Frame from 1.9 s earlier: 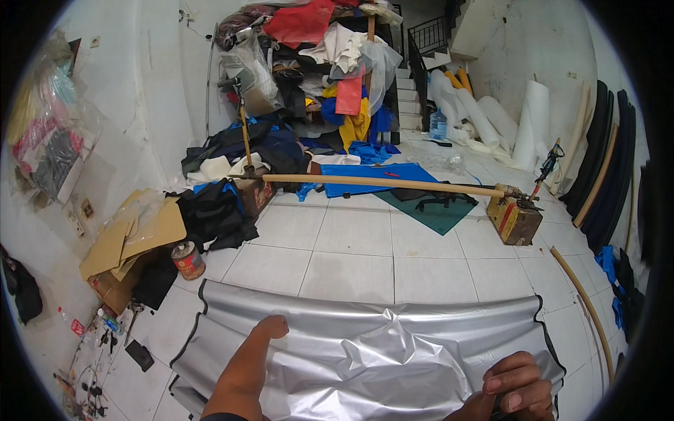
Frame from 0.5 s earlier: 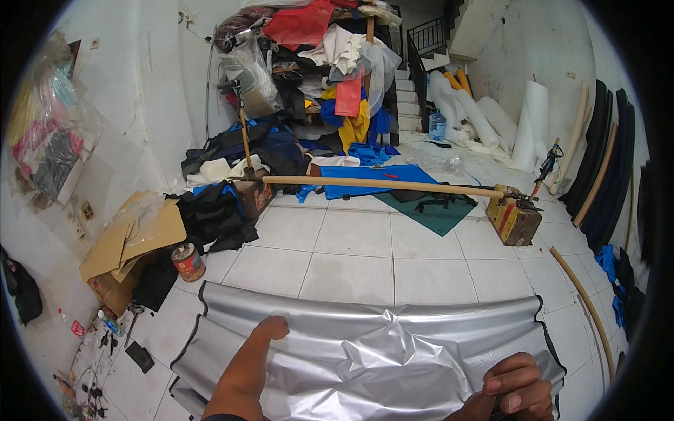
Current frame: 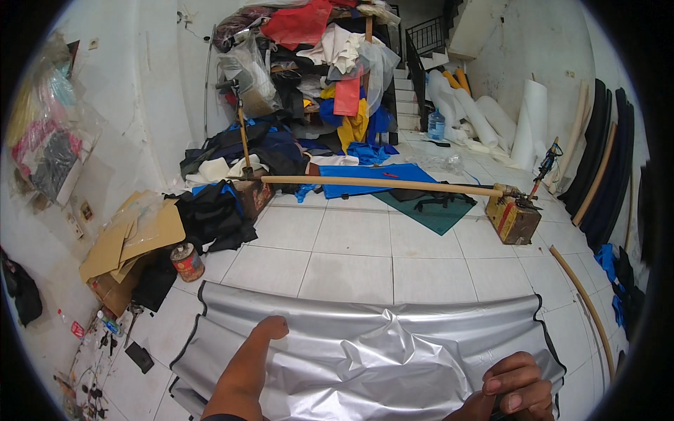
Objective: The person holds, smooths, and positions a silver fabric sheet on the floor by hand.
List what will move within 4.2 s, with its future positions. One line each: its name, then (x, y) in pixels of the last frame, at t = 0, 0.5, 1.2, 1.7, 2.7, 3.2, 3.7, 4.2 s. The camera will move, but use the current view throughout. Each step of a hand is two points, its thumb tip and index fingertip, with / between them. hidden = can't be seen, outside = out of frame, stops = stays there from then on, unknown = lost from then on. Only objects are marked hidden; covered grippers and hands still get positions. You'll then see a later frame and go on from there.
left hand: (284, 329)/(284, 328) (284, 331)/(283, 329) (285, 330)/(284, 323) (286, 332)/(285, 325) (333, 270)/(341, 272) outside outside outside
right hand: outside/(536, 412) outside/(531, 406) outside/(540, 406) outside/(547, 405) outside/(519, 401) outside/(507, 394) outside/(529, 390) outside/(534, 400)

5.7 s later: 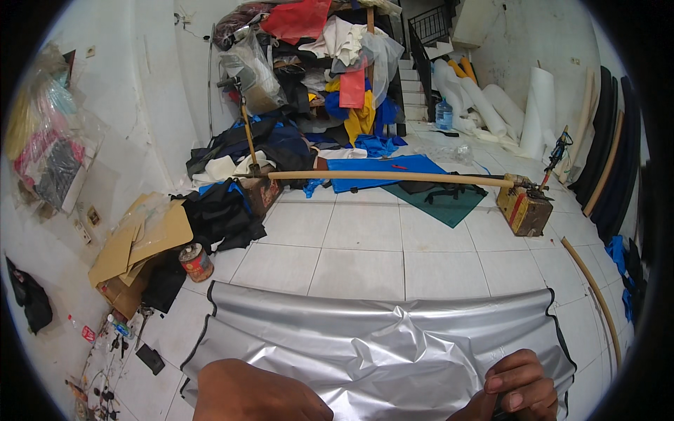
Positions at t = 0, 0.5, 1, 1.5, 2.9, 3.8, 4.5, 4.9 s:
left hand: outside outside outside outside outside outside (298, 278)/(299, 286) (275, 325)/(272, 326)
right hand: outside/(542, 409) (524, 406)/(515, 406) (524, 407)/(515, 408) outside/(542, 415) outside outside/(547, 409) unknown

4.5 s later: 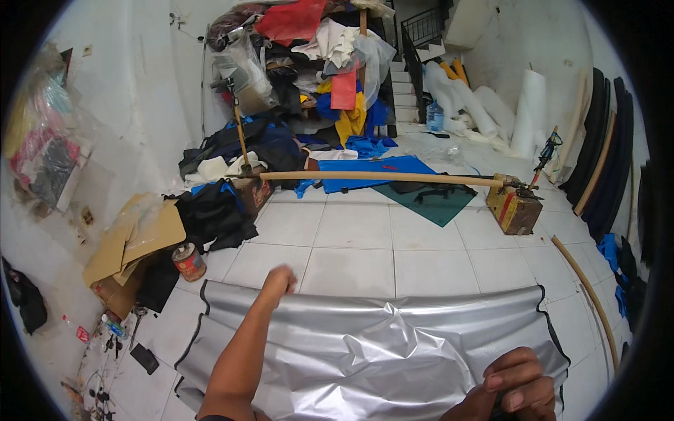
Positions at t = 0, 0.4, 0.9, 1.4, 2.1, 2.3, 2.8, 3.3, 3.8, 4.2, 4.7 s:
left hand: (291, 275)/(291, 282) (268, 323)/(264, 324) (280, 318)/(274, 319) (275, 325)/(272, 324) stops
right hand: outside/(537, 408) outside outside outside outside/(517, 417) outside/(519, 417) outside outside/(536, 413) outside/(526, 413) (514, 414)/(508, 408) outside/(529, 411)

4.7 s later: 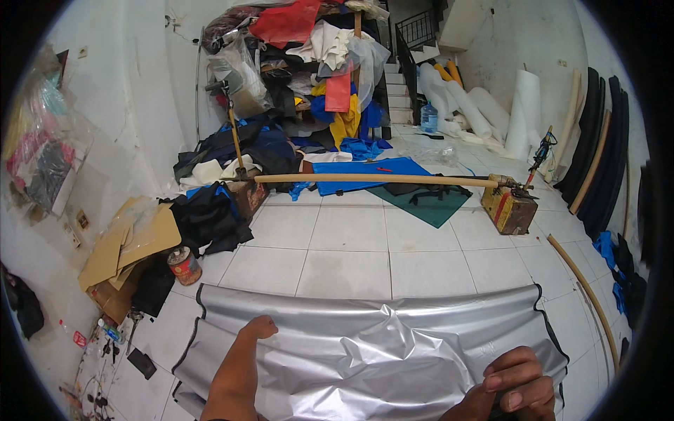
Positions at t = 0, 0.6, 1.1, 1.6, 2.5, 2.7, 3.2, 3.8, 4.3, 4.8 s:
right hand: outside/(531, 411) outside/(529, 410) (515, 411)/(511, 407) outside/(535, 414) outside/(536, 409) outside/(535, 411) outside/(535, 411) (515, 420)/(511, 409) outside/(522, 417) outside/(524, 419)

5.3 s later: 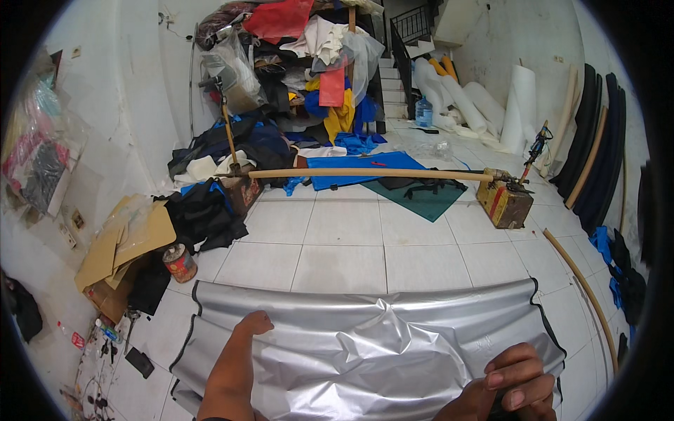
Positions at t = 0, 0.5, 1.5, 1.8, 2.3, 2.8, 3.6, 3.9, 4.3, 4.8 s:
right hand: outside/(511, 408) outside/(523, 412) (513, 407)/(509, 401) outside/(514, 415) outside/(545, 408) outside/(539, 407) outside/(541, 406) outside/(540, 403) outside/(543, 399) outside/(542, 411)

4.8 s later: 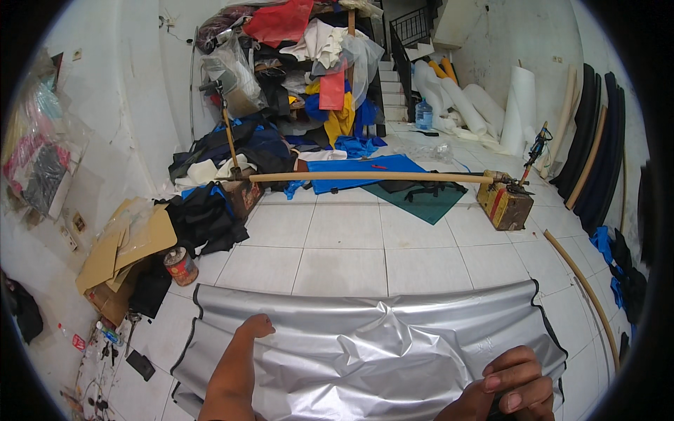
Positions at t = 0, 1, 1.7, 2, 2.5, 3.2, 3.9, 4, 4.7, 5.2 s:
right hand: outside/(542, 413) outside/(521, 415) outside/(522, 415) (511, 408)/(505, 405) (515, 412)/(510, 407) (505, 410)/(506, 406) (509, 412)/(505, 407) (506, 408)/(504, 406) outside/(533, 414) (505, 405)/(507, 407)

